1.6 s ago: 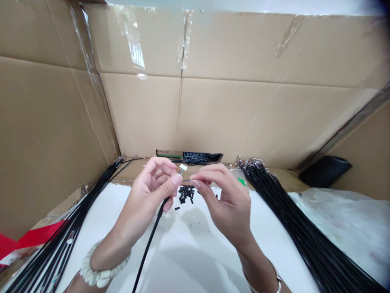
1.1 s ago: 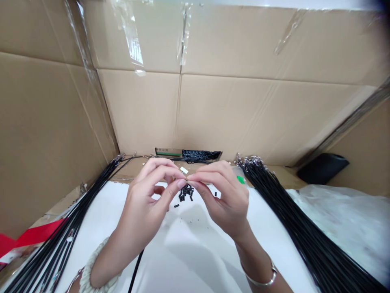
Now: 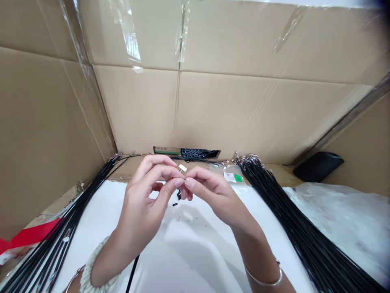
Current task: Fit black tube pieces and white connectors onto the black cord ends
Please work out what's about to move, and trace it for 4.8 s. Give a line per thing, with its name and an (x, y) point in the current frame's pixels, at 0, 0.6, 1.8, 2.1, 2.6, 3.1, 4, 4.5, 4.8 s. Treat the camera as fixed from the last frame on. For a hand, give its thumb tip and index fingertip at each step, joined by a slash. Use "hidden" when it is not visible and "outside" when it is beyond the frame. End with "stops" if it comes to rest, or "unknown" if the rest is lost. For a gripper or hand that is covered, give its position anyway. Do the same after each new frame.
black cord with white connector: (136, 260) (137, 266) (137, 270) (137, 268) (171, 206) (169, 203) (188, 183) stops
left hand: (179, 176)/(184, 183) (184, 186)/(191, 193) (177, 183)/(187, 186) (179, 183)/(186, 185) (183, 189)/(192, 198) (183, 189)/(190, 196) (180, 187)/(187, 194) stops
right hand: (184, 179)/(183, 191) (186, 180)/(179, 171) (188, 186)/(190, 186) (192, 183)/(189, 188) (192, 170)/(192, 188) (190, 177)/(201, 196) stops

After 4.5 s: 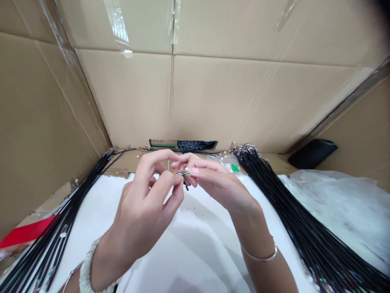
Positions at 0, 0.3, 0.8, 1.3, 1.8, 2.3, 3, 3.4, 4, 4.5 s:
black cord with white connector: (182, 173) (181, 174) (180, 172) (179, 170) (123, 256) (127, 259) (132, 263) (130, 280) (127, 284) (130, 278)
left hand: (173, 177)/(181, 184) (173, 176)/(179, 185) (173, 176)/(180, 182) (172, 173)/(179, 179) (167, 166)/(173, 165) (169, 169)/(178, 170) (177, 175)/(187, 181) (179, 178)/(188, 181) (177, 177)/(185, 180) (177, 177)/(185, 177)
right hand: (185, 169)/(197, 187) (185, 167)/(197, 187) (184, 167)/(193, 189) (184, 165)/(186, 187) (176, 171)/(173, 180) (186, 167)/(182, 173) (185, 163)/(181, 178) (187, 165)/(201, 186) (186, 166)/(201, 187) (186, 166)/(197, 188)

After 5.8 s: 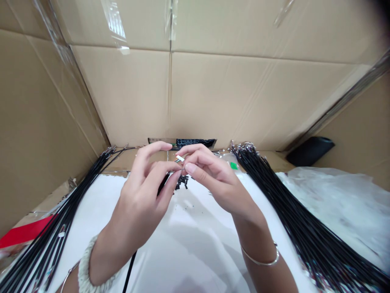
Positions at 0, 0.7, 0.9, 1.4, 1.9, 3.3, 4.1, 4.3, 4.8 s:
black cord with white connector: (133, 259) (131, 265) (130, 269) (131, 269) (132, 268) (154, 230) stops
left hand: (172, 170)/(179, 170) (178, 178)/(185, 184) (178, 178)/(184, 186) (179, 181)/(186, 186) (178, 179)/(187, 184) (174, 171)/(177, 175) stops
right hand: (185, 163)/(184, 178) (186, 162)/(198, 182) (186, 162)/(198, 181) (186, 162)/(202, 181) (186, 164)/(196, 180) (186, 161)/(190, 173) stops

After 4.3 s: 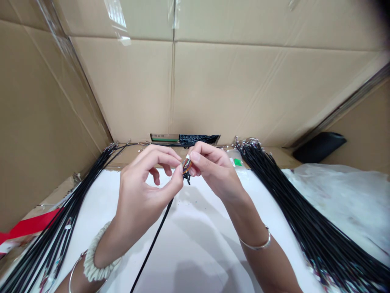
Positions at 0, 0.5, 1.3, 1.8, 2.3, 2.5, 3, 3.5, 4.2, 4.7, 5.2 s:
left hand: (179, 166)/(182, 171) (178, 166)/(182, 172) (185, 164)/(186, 173) (183, 163)/(188, 173) (180, 163)/(180, 173) (180, 162)/(181, 172) (185, 159)/(184, 170) (185, 157)/(186, 170) (184, 157)/(185, 169) (184, 159)/(185, 170) (188, 161)/(187, 170)
right hand: (190, 153)/(195, 166) (186, 155)/(193, 168) (189, 160)/(195, 171) (188, 156)/(190, 167) (188, 151)/(189, 162) (192, 149)/(193, 160) (190, 150)/(193, 164) (190, 149)/(193, 164) (188, 153)/(193, 166) (185, 156)/(191, 169) (185, 161)/(192, 172)

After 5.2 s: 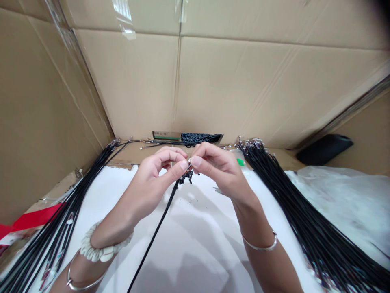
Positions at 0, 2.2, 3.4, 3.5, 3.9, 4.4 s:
black cord with white connector: (161, 222) (150, 224) hidden hidden hidden hidden
black cord with exposed wires: hidden hidden hidden hidden (84, 189) (70, 176)
left hand: (193, 159)/(192, 169) (173, 149)/(171, 154) (110, 175)/(104, 169) (109, 177)/(103, 170) (105, 173)/(98, 168) (95, 159)/(89, 154)
right hand: (190, 159)/(197, 171) (199, 181)/(186, 183) unknown

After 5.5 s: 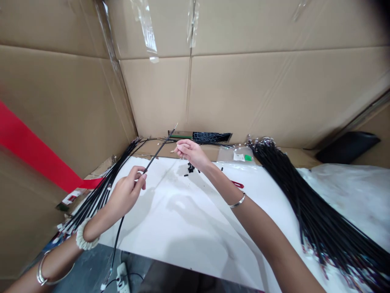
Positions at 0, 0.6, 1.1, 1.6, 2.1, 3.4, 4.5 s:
black cord with exposed wires: (128, 203) (168, 199) (181, 179) (184, 168) (171, 168) (181, 147) (179, 149)
small white connector: (177, 150) (181, 150) (188, 151) (206, 129) (210, 126) hidden hidden
left hand: (146, 175)/(145, 173) (165, 159)/(167, 162) (186, 129)/(192, 136) (187, 124)/(193, 135) (193, 127)/(196, 141) (194, 139)/(195, 149) (192, 138)/(189, 136)
right hand: (176, 144)/(175, 146) (182, 144)/(181, 143) (186, 150)/(186, 152) (207, 127)/(204, 131) (211, 123)/(206, 127) (196, 133)/(198, 137) (197, 133)/(198, 136)

